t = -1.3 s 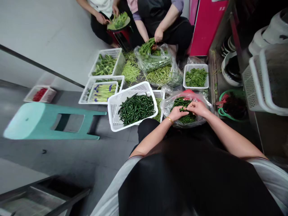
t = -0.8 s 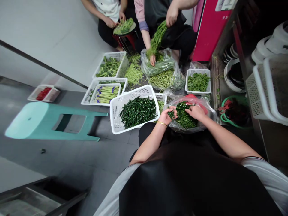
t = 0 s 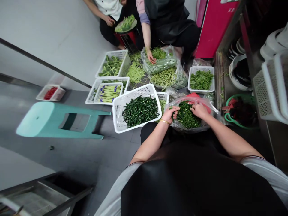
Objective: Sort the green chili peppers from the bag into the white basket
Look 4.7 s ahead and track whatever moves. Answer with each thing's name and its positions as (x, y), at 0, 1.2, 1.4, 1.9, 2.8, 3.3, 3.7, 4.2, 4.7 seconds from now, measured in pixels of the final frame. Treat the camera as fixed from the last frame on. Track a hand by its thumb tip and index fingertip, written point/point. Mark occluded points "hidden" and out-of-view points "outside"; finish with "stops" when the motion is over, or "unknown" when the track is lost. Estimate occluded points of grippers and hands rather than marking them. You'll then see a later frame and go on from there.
handful of green chili peppers: (173, 112) (178, 118) (184, 121) (175, 117) (182, 112) (175, 114) (177, 115) (180, 120) (178, 119)
left hand: (181, 108)/(180, 109) (184, 113)/(183, 113) (193, 115)/(190, 117) (179, 109)/(178, 113) (192, 111)/(187, 112) (181, 106)/(180, 107) (188, 113)/(182, 115) (186, 112)/(184, 116) (187, 113)/(185, 116)
right hand: (190, 109)/(192, 110) (198, 107)/(198, 109) (192, 122)/(193, 125) (194, 113)/(195, 113) (190, 108)/(192, 113) (191, 112)/(193, 116) (188, 121)/(189, 122) (185, 126)/(188, 129) (197, 113)/(197, 112)

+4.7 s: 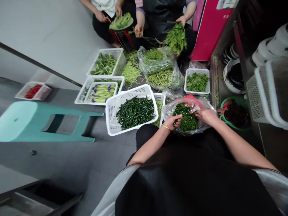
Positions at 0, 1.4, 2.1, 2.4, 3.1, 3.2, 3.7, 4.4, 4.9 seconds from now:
left hand: (184, 115)/(182, 118) (185, 116)/(182, 118) (183, 114)/(179, 117) (183, 114)/(179, 115) (184, 110)/(181, 112) (185, 111)/(180, 114) (186, 114)/(182, 113) (183, 117)/(179, 118) (181, 115)/(178, 115)
right hand: (194, 115)/(193, 114) (185, 123)/(186, 127) (189, 120)/(188, 119) (196, 109)/(194, 107) (183, 119)/(184, 123) (183, 124)/(184, 126) (193, 110)/(194, 113) (185, 125)/(187, 126) (190, 114)/(191, 114)

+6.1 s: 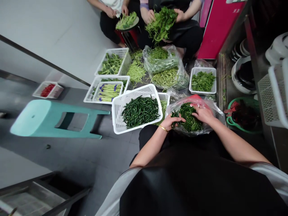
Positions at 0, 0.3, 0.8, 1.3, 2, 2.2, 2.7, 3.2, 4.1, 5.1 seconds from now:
handful of green chili peppers: (175, 124) (176, 124) (180, 127) (177, 126) hidden hidden hidden hidden hidden hidden
handful of green chili peppers: hidden hidden hidden hidden hidden hidden (188, 106) (185, 104) (184, 112) (181, 114)
left hand: (183, 120)/(181, 119) (184, 117)/(181, 118) (190, 125)/(188, 124) (186, 123)/(183, 123) unknown
right hand: (188, 112)/(190, 111) (191, 110)/(192, 109) (190, 119)/(191, 125) (183, 112)/(188, 118) (195, 110)/(195, 107) (190, 109)/(191, 109) (191, 112)/(190, 111) unknown

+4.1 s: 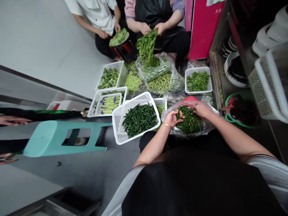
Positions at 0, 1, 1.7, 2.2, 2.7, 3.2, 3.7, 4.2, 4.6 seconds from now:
handful of green chili peppers: (178, 115) (175, 118) (178, 113) (177, 120) (172, 119) (172, 115) (176, 114) (175, 118) (176, 119)
left hand: (179, 111)/(180, 113) (178, 111)/(176, 113) (185, 112)/(183, 112) (184, 118)/(183, 117) (179, 115)/(178, 114) (180, 111)/(178, 113) (185, 112)/(183, 114) (182, 115)/(181, 114) (181, 114)/(182, 115)
right hand: (193, 111)/(192, 110) (195, 113)/(196, 114) (185, 117)/(189, 122) (185, 126)/(189, 130) (188, 107)/(190, 110) (186, 107)/(190, 110) (189, 108)/(188, 109) (194, 115)/(199, 118) (190, 119)/(193, 122)

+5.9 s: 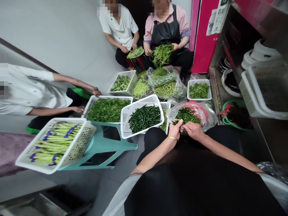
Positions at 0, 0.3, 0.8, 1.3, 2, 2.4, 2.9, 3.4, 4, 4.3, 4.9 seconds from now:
handful of green chili peppers: (177, 124) (175, 120) (179, 118) (183, 117) (177, 118) (179, 120) (174, 115) (177, 120) (172, 119) (181, 117) (179, 125)
left hand: (184, 120)/(181, 123) (179, 114)/(178, 118) (184, 111)/(183, 114) (189, 111)/(186, 114) (183, 112)/(181, 114) (185, 113)/(182, 117) (178, 111)/(176, 112) (182, 116)/(181, 118) (175, 114)/(173, 117) (187, 114)/(185, 116) (186, 121)/(184, 123)
right hand: (183, 126)/(184, 131) (187, 121)/(187, 125) (191, 113)/(192, 114) (190, 117)/(191, 119) (191, 112)/(190, 112) (187, 119)/(189, 119) (194, 115)/(195, 117) (186, 124)/(188, 128) (186, 109)/(185, 110) (185, 110)/(189, 113) (193, 113)/(192, 113)

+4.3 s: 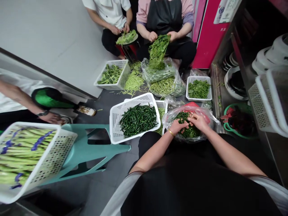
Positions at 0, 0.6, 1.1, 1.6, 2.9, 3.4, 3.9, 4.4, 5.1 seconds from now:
handful of green chili peppers: (181, 125) (179, 136) (178, 123) (181, 140) (178, 133) (183, 130) (172, 129) (173, 123) (182, 118)
left hand: (189, 123)/(185, 124) (188, 133)/(185, 134) (187, 126)/(182, 126) (188, 136)/(188, 135) (185, 128)/(183, 128) (192, 128)/(188, 127) (179, 130)/(177, 128) (181, 124)/(179, 123) (190, 118)/(186, 115)
right hand: (187, 117)/(191, 120) (194, 120)/(192, 118) (190, 120)/(192, 120) (189, 120)/(188, 119) (188, 114)/(190, 114) (187, 124)/(190, 126) (184, 119)/(187, 118) (189, 112)/(190, 115) (184, 112)/(188, 116)

